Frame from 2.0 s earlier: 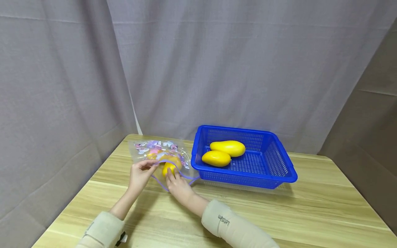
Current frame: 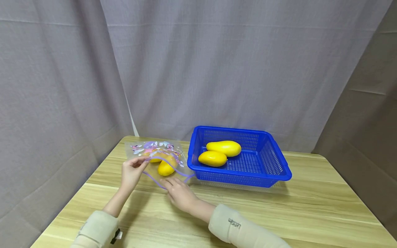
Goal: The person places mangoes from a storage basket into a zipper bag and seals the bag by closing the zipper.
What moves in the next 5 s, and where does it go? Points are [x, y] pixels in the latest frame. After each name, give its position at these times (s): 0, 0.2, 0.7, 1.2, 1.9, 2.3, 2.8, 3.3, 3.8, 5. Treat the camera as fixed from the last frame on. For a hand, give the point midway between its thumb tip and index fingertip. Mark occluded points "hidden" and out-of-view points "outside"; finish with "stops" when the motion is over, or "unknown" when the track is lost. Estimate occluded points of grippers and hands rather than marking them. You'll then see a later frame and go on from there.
right hand: [172, 185] [172, 184] [177, 181] [184, 176] [195, 173] [199, 172] [205, 168] [212, 164] [219, 160] [223, 152]

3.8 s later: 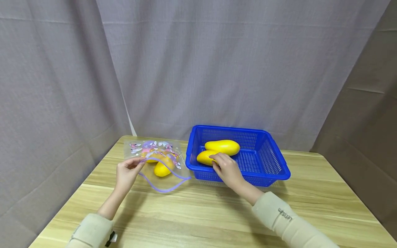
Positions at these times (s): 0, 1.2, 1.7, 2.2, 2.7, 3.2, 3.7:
right hand: [218, 160] [222, 152] [221, 150] [219, 148] [215, 148] stops

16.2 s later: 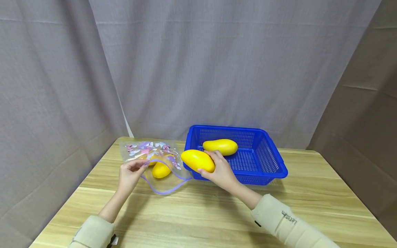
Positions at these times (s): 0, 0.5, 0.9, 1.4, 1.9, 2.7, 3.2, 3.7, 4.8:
yellow mango: [198, 161] [190, 169] [188, 173] [182, 180] [180, 187] [177, 194] [178, 192] [178, 189] [168, 189]
right hand: [207, 161] [200, 169] [197, 172] [192, 179] [190, 186] [187, 192] [186, 191] [185, 187] [175, 193]

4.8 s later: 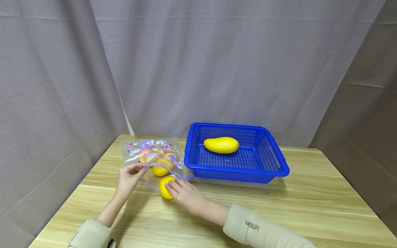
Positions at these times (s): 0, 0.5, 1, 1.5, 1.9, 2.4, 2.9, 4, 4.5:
yellow mango: [169, 187] [165, 184] [158, 178] [155, 173] [155, 169] stops
right hand: [175, 191] [173, 185] [165, 182] [162, 174] [162, 172] [164, 175] [163, 179] [164, 184] [166, 182]

